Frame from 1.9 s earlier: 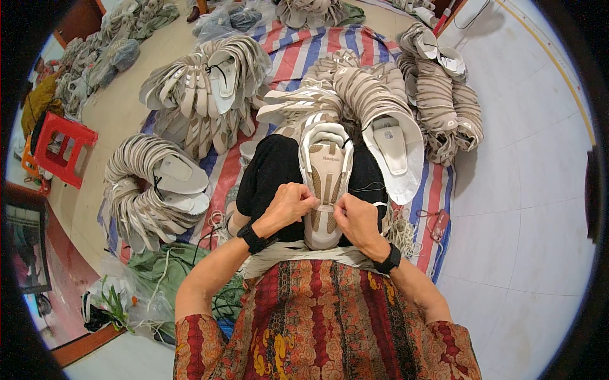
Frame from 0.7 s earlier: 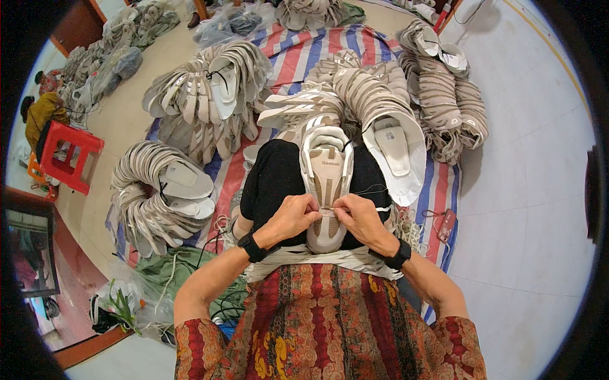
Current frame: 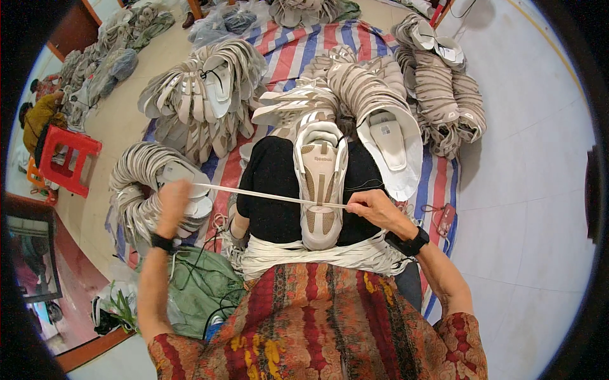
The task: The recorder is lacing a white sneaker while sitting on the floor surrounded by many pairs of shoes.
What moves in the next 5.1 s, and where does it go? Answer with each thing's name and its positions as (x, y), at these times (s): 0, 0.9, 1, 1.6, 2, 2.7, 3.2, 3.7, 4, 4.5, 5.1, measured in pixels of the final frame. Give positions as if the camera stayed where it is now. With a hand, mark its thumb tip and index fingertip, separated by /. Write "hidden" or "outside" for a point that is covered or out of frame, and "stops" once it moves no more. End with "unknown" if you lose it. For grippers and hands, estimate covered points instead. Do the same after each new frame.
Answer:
left hand: (188, 186)/(184, 190) (265, 203)/(263, 206) (215, 200)/(212, 205) (138, 241)/(133, 251) (126, 293)/(124, 288) (80, 317)/(78, 313) (141, 189)/(132, 177) (319, 171)/(324, 171) (336, 183)/(331, 186) (335, 192)/(329, 193) (331, 182)/(332, 181)
right hand: (348, 206)/(352, 206) (434, 237)/(438, 246) (466, 243)/(466, 249) (500, 289)/(498, 291) (488, 308)/(489, 309) (515, 317)/(511, 320) (414, 208)/(418, 191) (340, 204)/(339, 205) (339, 205)/(338, 205) (335, 204)/(338, 204) (335, 205)/(336, 192)

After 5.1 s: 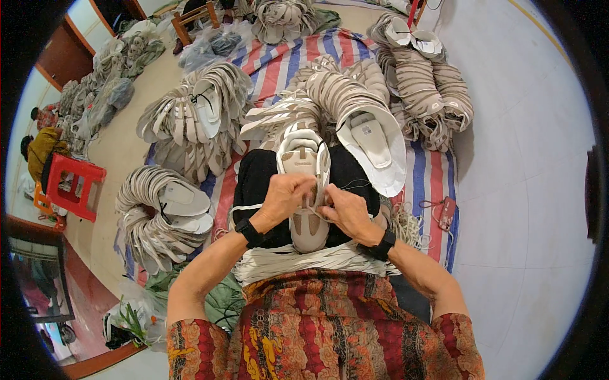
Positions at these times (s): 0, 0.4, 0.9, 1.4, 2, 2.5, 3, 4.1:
left hand: (314, 186)/(315, 185) (310, 182)/(311, 178) (314, 199)/(314, 195) (302, 138)/(299, 133) (296, 209)/(298, 210) (301, 210)/(300, 218) (303, 206)/(300, 210) (299, 214)/(293, 199)
right hand: (322, 208)/(321, 195) (320, 207)/(319, 194) (321, 206)/(326, 195) (326, 204)/(332, 196) (308, 196)/(304, 194) (310, 200)/(310, 204) (311, 207)/(307, 211) (308, 206)/(309, 206)

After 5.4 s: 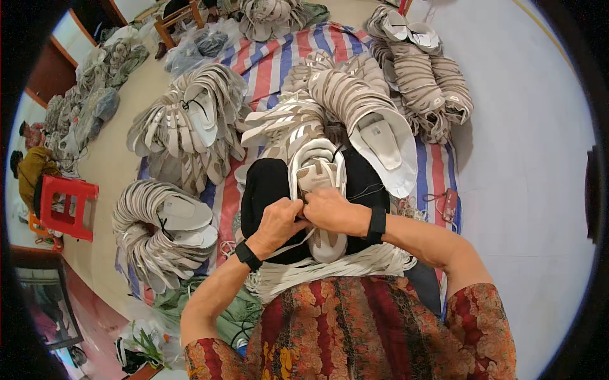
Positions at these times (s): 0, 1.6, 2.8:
white shoelace: (310, 232) (323, 223) (322, 220)
left hand: (307, 223)/(300, 212) (295, 148)/(302, 155) (299, 146)/(307, 147)
right hand: (311, 217)/(313, 213) (322, 169)/(324, 166) (310, 150)/(300, 159)

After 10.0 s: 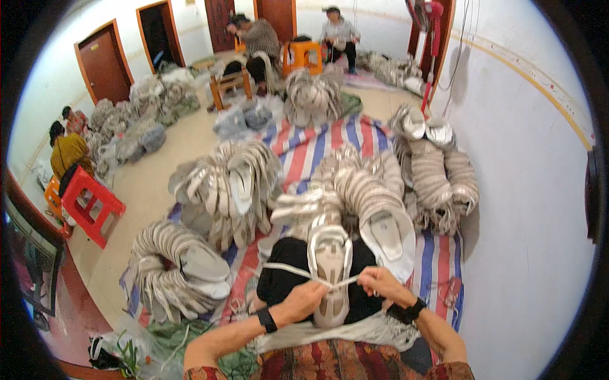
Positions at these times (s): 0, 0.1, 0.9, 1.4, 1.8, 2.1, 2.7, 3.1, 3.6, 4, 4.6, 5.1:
left hand: (321, 295)/(323, 293) (319, 298)/(321, 294) (323, 296)/(324, 292) (324, 296)/(327, 291) (326, 301)/(326, 294) (318, 289)/(312, 288) (320, 285)/(311, 285) (321, 291)/(311, 290) (318, 293)/(314, 291) (311, 278)/(305, 269) (295, 283)/(289, 283) (135, 312)/(137, 314)
right hand: (360, 278)/(361, 285) (359, 277)/(359, 282) (351, 287)/(353, 288) (346, 290)/(347, 289) (346, 289)/(348, 289) (343, 291)/(345, 292) (344, 279)/(346, 287) (335, 291)/(340, 284) (342, 285)/(347, 282) (355, 272)/(355, 271) (357, 282)/(360, 283) (528, 255)/(531, 259)

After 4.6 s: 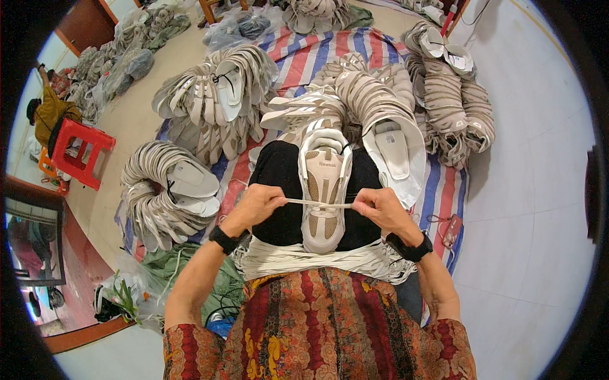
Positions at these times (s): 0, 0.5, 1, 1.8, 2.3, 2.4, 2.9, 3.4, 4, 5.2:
left hand: (286, 200)/(280, 200) (125, 248)/(127, 250) (82, 293)/(80, 289) (327, 184)/(330, 185) (333, 193)/(336, 195) (308, 179)/(312, 180) (309, 202)/(308, 206) (312, 199)/(314, 181) (308, 210)/(310, 200) (310, 201)/(301, 204)
right hand: (356, 203)/(360, 205) (535, 226)/(537, 232) (573, 275)/(576, 270) (347, 202)/(346, 204) (344, 202)/(347, 202) (349, 199)/(354, 191) (327, 206)/(321, 195) (321, 203)/(320, 195) (398, 151)/(400, 147) (349, 190)/(349, 183)

